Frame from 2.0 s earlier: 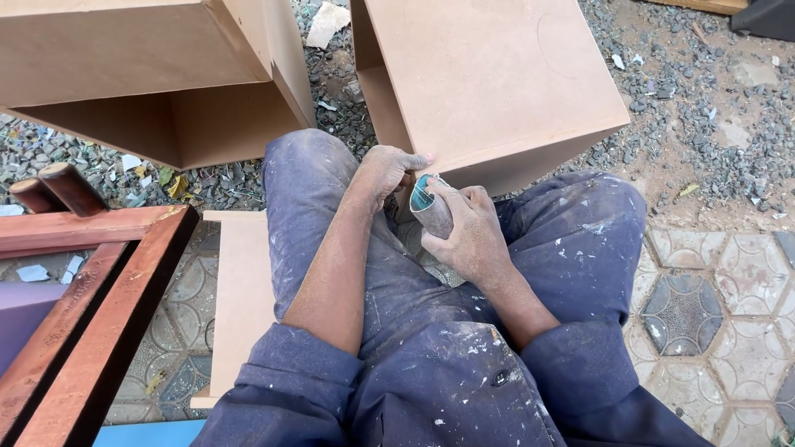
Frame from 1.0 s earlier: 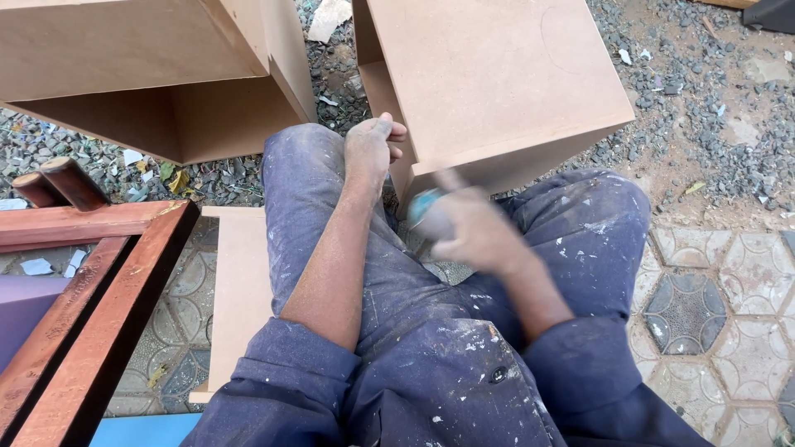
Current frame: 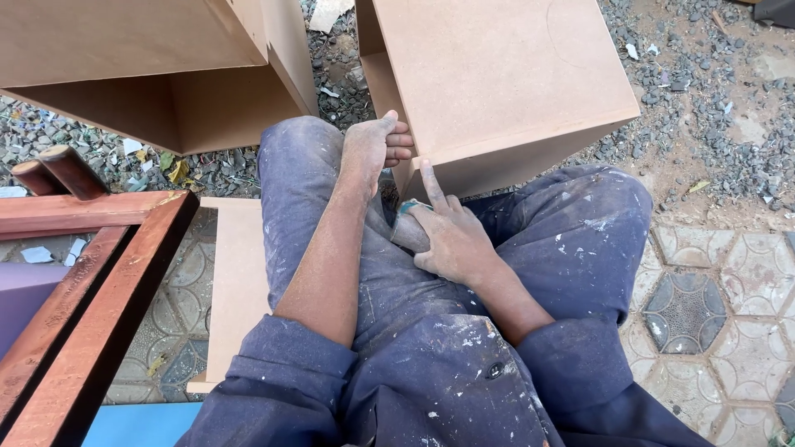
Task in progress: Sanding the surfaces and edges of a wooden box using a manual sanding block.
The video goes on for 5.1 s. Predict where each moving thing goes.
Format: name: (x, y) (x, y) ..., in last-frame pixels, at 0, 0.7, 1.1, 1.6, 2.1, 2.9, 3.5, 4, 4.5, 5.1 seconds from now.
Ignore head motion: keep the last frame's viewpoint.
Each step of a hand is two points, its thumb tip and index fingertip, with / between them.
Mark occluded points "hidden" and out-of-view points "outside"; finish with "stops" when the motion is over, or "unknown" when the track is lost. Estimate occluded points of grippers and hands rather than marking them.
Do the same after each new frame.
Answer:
folded sandpaper sanding block: (411, 226) (405, 226) (438, 173) (429, 180) (534, 142) (449, 170) (469, 155) (421, 175) (412, 170) (412, 164)
left hand: (391, 112)/(404, 127) (399, 115)/(409, 131) (414, 127)/(415, 139) (421, 123)/(417, 141) (417, 122)/(414, 136) (418, 123)/(416, 136) (415, 123)/(415, 134) (408, 126)/(412, 140) (406, 127)/(407, 138) (394, 118)/(404, 138)
right hand: (421, 257)/(413, 212) (422, 256)/(402, 207) (424, 201)/(443, 154) (413, 205)/(442, 155) (501, 159)/(544, 133) (438, 201)/(451, 170) (452, 185)/(472, 158) (404, 204)/(427, 169) (391, 195)/(418, 160) (393, 189)/(421, 157)

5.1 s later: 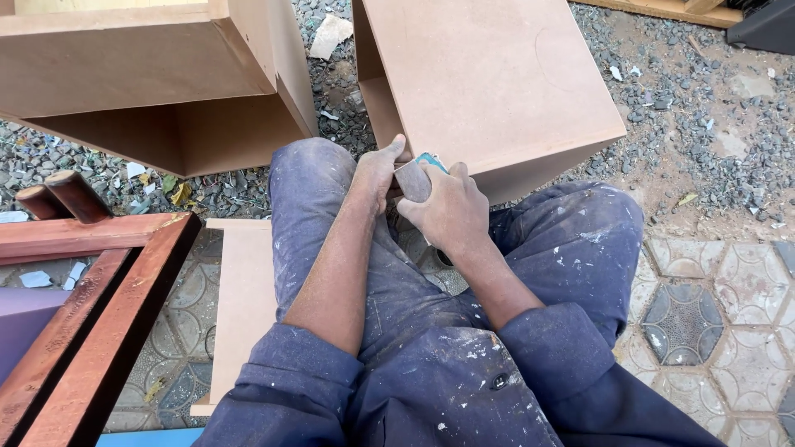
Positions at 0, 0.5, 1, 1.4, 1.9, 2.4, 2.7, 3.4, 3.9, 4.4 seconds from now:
folded sandpaper sanding block: (417, 179) (415, 191) (411, 184) (412, 184) (410, 196) (413, 187) (416, 196) (410, 228) (505, 158) (477, 165)
left hand: (396, 135)/(406, 155) (391, 130)/(409, 156) (381, 127)/(411, 156) (382, 123)/(414, 153) (381, 123)/(415, 156) (388, 123)/(413, 154) (403, 137)/(412, 156) (408, 130)/(415, 126) (419, 138)/(426, 117) (430, 107)/(441, 107)
right hand: (400, 204)/(425, 172) (395, 218)/(422, 184) (392, 212)/(417, 177) (395, 211)/(412, 181) (396, 225)/(415, 185) (396, 213)/(419, 173) (396, 222)/(419, 180) (409, 263)/(408, 220) (492, 186)/(502, 162) (443, 170)/(485, 142)

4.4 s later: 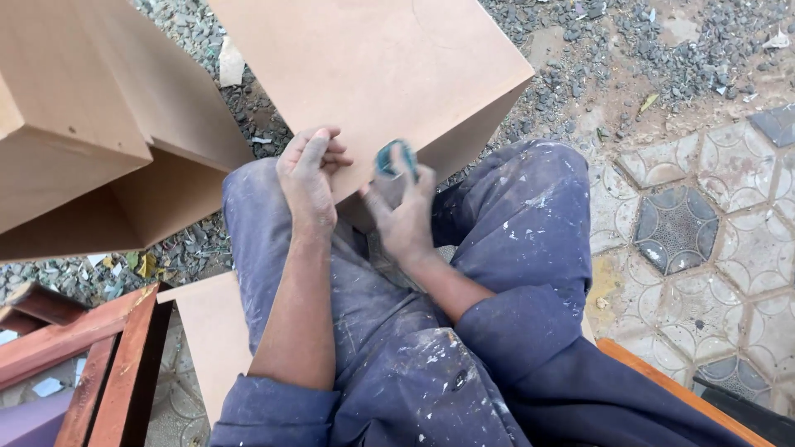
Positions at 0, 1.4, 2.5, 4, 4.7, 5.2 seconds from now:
folded sandpaper sanding block: (394, 173) (477, 128) (446, 156) (457, 224) (475, 219) (466, 222)
left hand: (321, 135)/(333, 131) (332, 91)/(362, 127) (346, 94)/(365, 138) (413, 236)/(388, 195) (356, 221)/(357, 189) (405, 195)/(392, 162)
right hand: (361, 191)/(396, 147) (453, 155)/(481, 124) (429, 179)/(453, 153) (424, 229)/(445, 221) (450, 214)/(463, 203) (439, 222)/(454, 212)

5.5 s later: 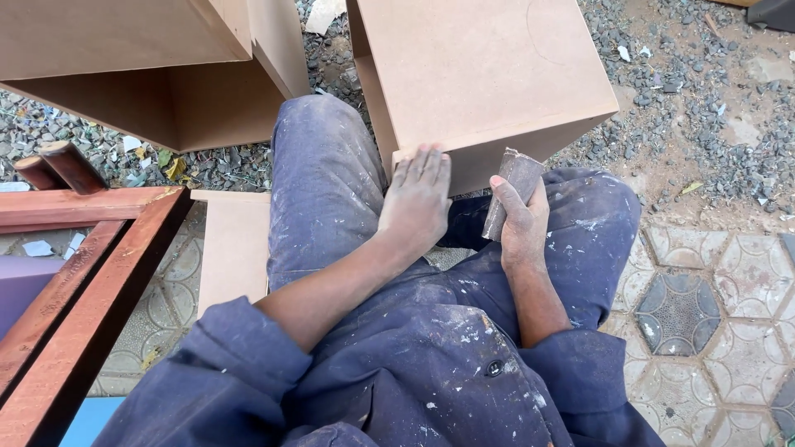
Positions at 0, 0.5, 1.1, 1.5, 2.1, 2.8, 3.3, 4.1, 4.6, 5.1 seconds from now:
folded sandpaper sanding block: (513, 190) (513, 189) (517, 189) (527, 181) (582, 176) (576, 169) (548, 175) (680, 85) (618, 118) (601, 111)
left hand: (448, 202)/(444, 157) (476, 198)/(473, 149) (450, 201)/(424, 169) (464, 209)/(447, 153) (528, 167)/(532, 149) (607, 120)/(617, 101) (558, 49)/(553, 65) (508, 93)/(513, 101) (510, 101)/(509, 114) (511, 93)/(500, 119)
right hand: (488, 179)/(504, 178) (490, 179)/(507, 178) (496, 175)/(511, 173) (513, 165)/(523, 165) (591, 160)/(579, 161) (580, 158)/(570, 153) (549, 159)/(549, 161) (643, 71)/(674, 77) (599, 136)/(622, 118) (575, 128)/(599, 124)

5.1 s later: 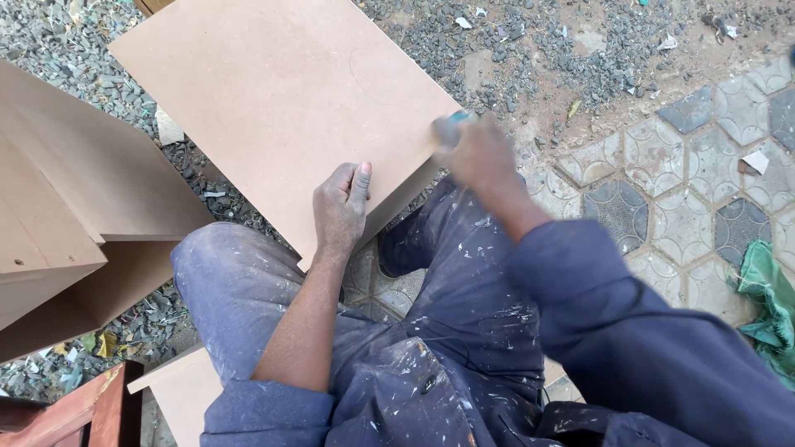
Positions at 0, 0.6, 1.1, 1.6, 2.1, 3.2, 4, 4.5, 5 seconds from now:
folded sandpaper sanding block: (451, 129) (402, 182) (408, 180) (416, 177) (451, 141) (419, 166) (501, 118) (544, 120) (549, 122)
left hand: (365, 166)/(370, 187) (340, 171)/(357, 164) (321, 167)/(348, 163) (350, 160)/(362, 168) (396, 205)/(382, 172) (385, 188)/(377, 175) (433, 192)/(430, 157) (464, 144)/(466, 112) (481, 133)/(473, 109)
right hand: (437, 156)/(457, 137) (388, 205)/(404, 186) (385, 195)/(411, 185) (401, 199)/(418, 190) (432, 161)/(453, 155) (405, 193)/(419, 173) (483, 120)/(505, 102) (538, 106)/(544, 109) (542, 109)/(545, 109)

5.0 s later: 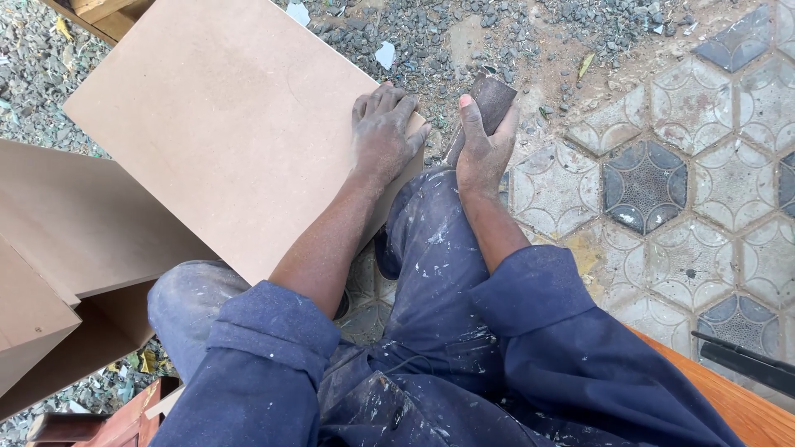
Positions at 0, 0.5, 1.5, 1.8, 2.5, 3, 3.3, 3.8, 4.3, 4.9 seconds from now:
folded sandpaper sanding block: (484, 114) (486, 110) (485, 109) (479, 113) (476, 107) (472, 114) (472, 112) (471, 115) (453, 96) (388, 153)
left hand: (427, 128)/(413, 102) (394, 128)/(396, 107) (423, 165)/(430, 129) (424, 167)/(425, 117) (391, 196)/(397, 157) (407, 164)/(421, 127) (390, 162)/(380, 134) (415, 122)/(379, 108) (311, 166)/(320, 175) (280, 173)/(311, 181)
right hand: (470, 103)/(482, 97) (468, 96)/(492, 91) (468, 94)/(487, 94) (461, 97)/(480, 95) (453, 91)/(476, 88) (456, 107)/(470, 99) (456, 106)/(471, 98) (452, 107)/(470, 97) (425, 88)/(469, 77) (357, 148)/(410, 138)

